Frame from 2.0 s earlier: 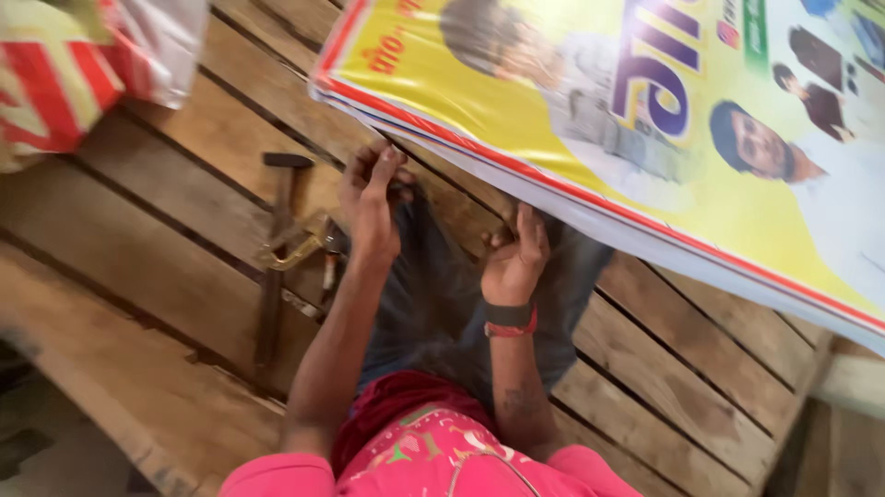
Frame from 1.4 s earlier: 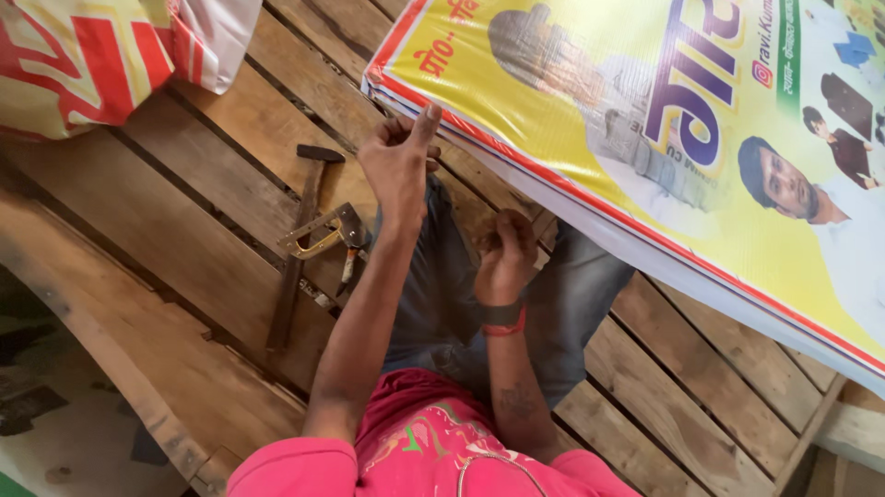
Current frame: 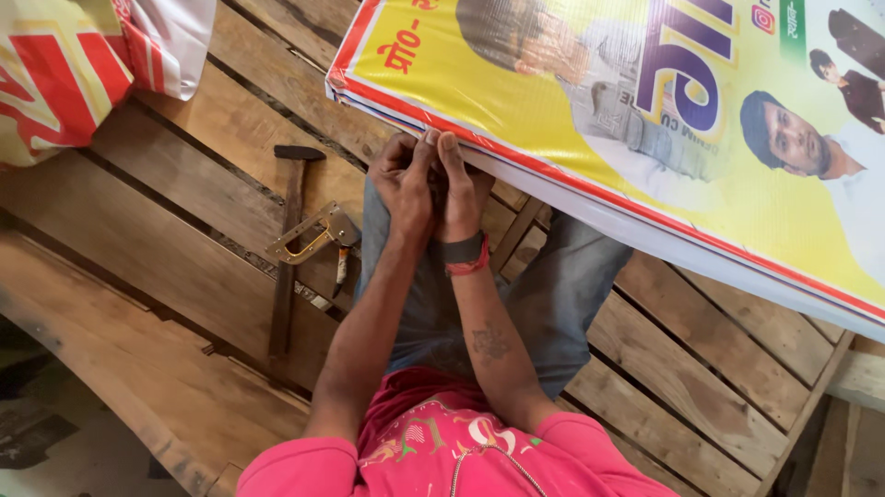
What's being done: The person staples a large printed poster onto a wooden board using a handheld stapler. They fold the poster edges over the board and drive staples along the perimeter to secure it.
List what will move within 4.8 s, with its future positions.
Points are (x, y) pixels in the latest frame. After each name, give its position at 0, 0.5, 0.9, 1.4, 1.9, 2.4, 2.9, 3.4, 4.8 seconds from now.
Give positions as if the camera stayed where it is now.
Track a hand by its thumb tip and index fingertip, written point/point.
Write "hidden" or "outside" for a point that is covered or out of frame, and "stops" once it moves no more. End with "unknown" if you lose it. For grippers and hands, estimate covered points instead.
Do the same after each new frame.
board covered with yellow printed poster: (678, 99) (682, 104) (689, 94) (675, 96) (680, 79) (677, 79) (675, 81) (683, 73) (672, 84)
metal staple gun: (317, 236) (317, 236) (317, 236) (317, 235) (300, 196) (398, 158) (398, 155) (395, 162) (415, 215)
left hand: (427, 137)/(427, 156) (439, 138)/(438, 157) (418, 151)/(424, 159) (362, 271)/(329, 228) (315, 207)/(315, 199) (395, 197)/(375, 138) (383, 181)/(378, 146) (393, 178)/(381, 155) (404, 217)/(412, 210)
right hand: (446, 138)/(450, 137) (459, 138)/(460, 136) (456, 138)/(464, 123) (434, 123)/(456, 106) (424, 116)/(458, 88) (428, 116)/(437, 103) (431, 120)/(439, 103) (434, 115)/(445, 99) (491, 147)/(472, 130)

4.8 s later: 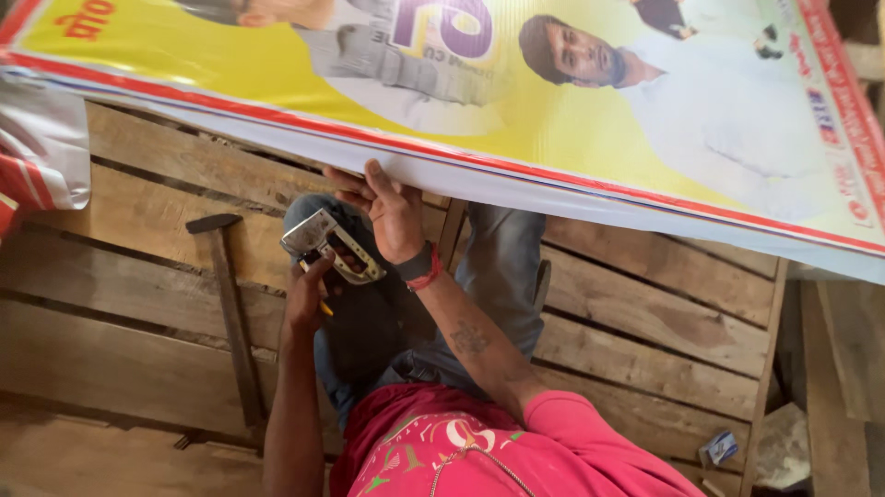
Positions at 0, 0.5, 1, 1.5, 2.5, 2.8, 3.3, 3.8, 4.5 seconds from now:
metal staple gun: (332, 248) (358, 270) (382, 288) stops
left hand: (330, 254)/(338, 245) (422, 256)/(404, 239) (393, 295)/(386, 287) (354, 180)/(355, 181) (339, 172)/(330, 180) (339, 178)/(333, 178) (344, 177)/(341, 184) (373, 176)/(362, 186) (368, 180)/(361, 183)
right hand: (373, 164)/(355, 153) (413, 181)/(403, 179) (454, 189)/(440, 188) (436, 200)/(435, 191) (416, 189)/(414, 183) (417, 195)/(415, 187) (421, 186)/(422, 180) (416, 192)/(419, 182) (412, 183)/(412, 177)

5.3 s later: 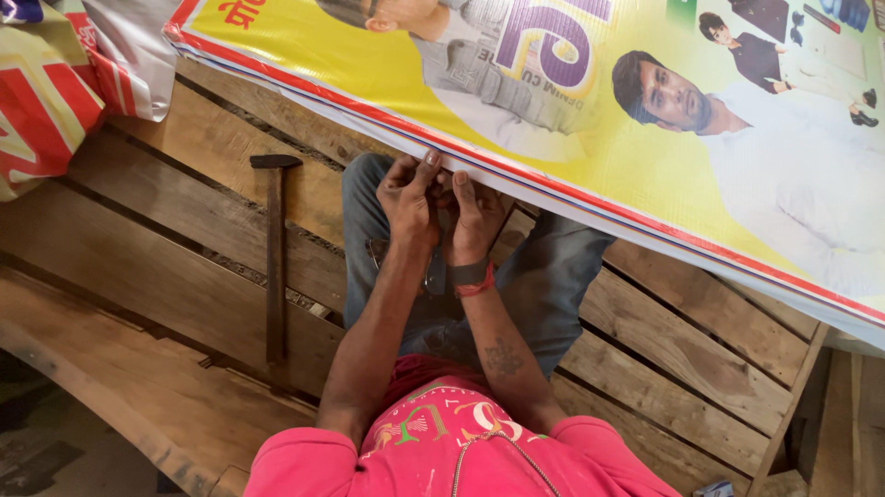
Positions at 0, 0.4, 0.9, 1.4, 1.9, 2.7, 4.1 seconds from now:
right hand: (461, 175)/(460, 166) (456, 174)/(456, 164) (456, 170)/(455, 159) (453, 170)/(456, 162) (455, 170)/(456, 161) (452, 169)/(447, 161) (482, 206)/(475, 207)

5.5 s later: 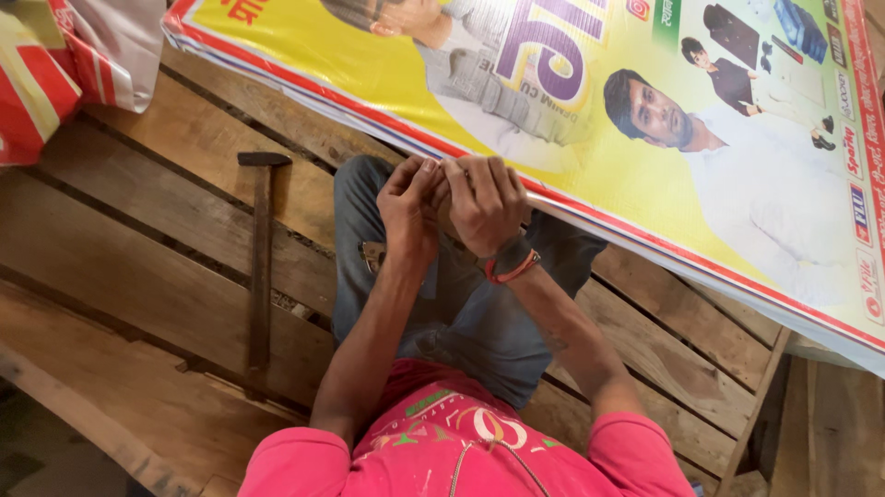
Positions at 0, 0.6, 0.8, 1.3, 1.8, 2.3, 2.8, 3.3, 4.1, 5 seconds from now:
metal staple gun: (382, 260) (382, 260) (382, 260) (382, 260) (382, 260) (382, 260) (400, 256) (410, 258) (405, 263) (406, 201)
left hand: (427, 166)/(428, 165) (410, 158)/(402, 153) (410, 144)/(400, 146) (428, 155)/(416, 153) (423, 161)/(417, 158) (421, 156)/(415, 159) (418, 282)/(421, 256) (392, 295)/(397, 269) (355, 290)/(346, 269) (373, 247)/(367, 191)
right hand: (454, 170)/(449, 159) (453, 175)/(443, 159) (451, 178)/(442, 160) (441, 197)/(444, 170) (440, 166)/(434, 159) (442, 156)/(437, 155) (433, 153)/(440, 140) (419, 161)/(429, 146) (411, 162)/(423, 148) (426, 157)/(435, 141)

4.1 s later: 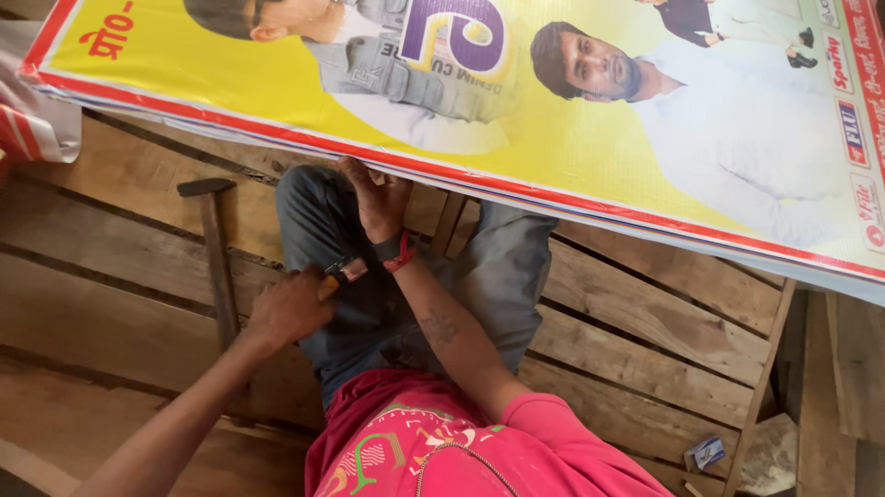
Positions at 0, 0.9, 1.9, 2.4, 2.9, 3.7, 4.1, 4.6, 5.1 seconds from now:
board covered with yellow printed poster: (517, 58) (511, 42) (509, 38) (519, 53) (512, 67) (508, 66) stops
metal staple gun: (336, 275) (296, 206) (328, 188) (346, 216) (392, 235) (401, 234) (437, 234) (438, 229) (435, 225)
left hand: (322, 302)/(312, 281) (321, 258)/(306, 201) (348, 188)/(331, 195) (376, 237)/(364, 214) (405, 257)/(396, 236) (417, 267)/(411, 237) (429, 275)/(431, 221) (433, 268)/(426, 219) (435, 241)/(427, 231)
right hand: (347, 161)/(358, 145) (360, 154)/(367, 135) (361, 152)/(368, 135) (420, 185)/(418, 175) (484, 201)/(482, 204) (476, 193)/(472, 181) (466, 189)/(463, 187) stops

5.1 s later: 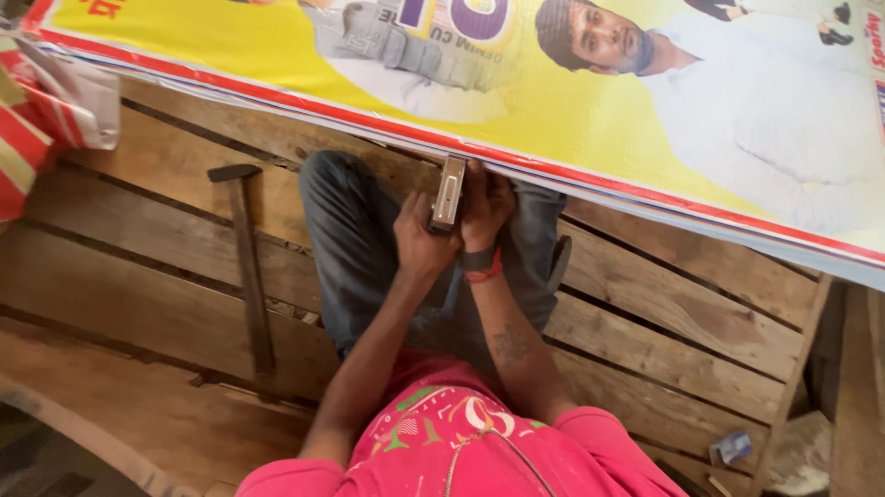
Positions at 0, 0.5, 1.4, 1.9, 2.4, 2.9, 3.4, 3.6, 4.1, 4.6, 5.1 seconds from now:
board covered with yellow printed poster: (519, 39) (520, 32) (516, 18) (510, 22) (509, 37) (502, 38) (500, 44) (495, 40) (496, 40) (493, 43) (494, 16)
metal staple gun: (448, 195) (431, 211) (395, 257) (394, 263) stops
left hand: (450, 216)/(441, 205) (436, 237)/(422, 224) (418, 276)/(415, 259) (477, 162)/(481, 161) (498, 158)/(491, 172) (512, 157)/(503, 171) (503, 156)/(499, 172) (500, 158)/(492, 166) (496, 154)/(490, 171) (490, 159)/(488, 168) (406, 285)/(399, 262)
right hand: (477, 167)/(477, 158) (474, 156)/(471, 158) (350, 90)/(356, 70) (536, 182)/(531, 173) (568, 187)/(555, 189) (566, 177)/(552, 190) (565, 181)/(553, 195) (569, 184)/(554, 201) (533, 190)/(523, 188) (513, 165)/(498, 165) (483, 135)/(489, 163)

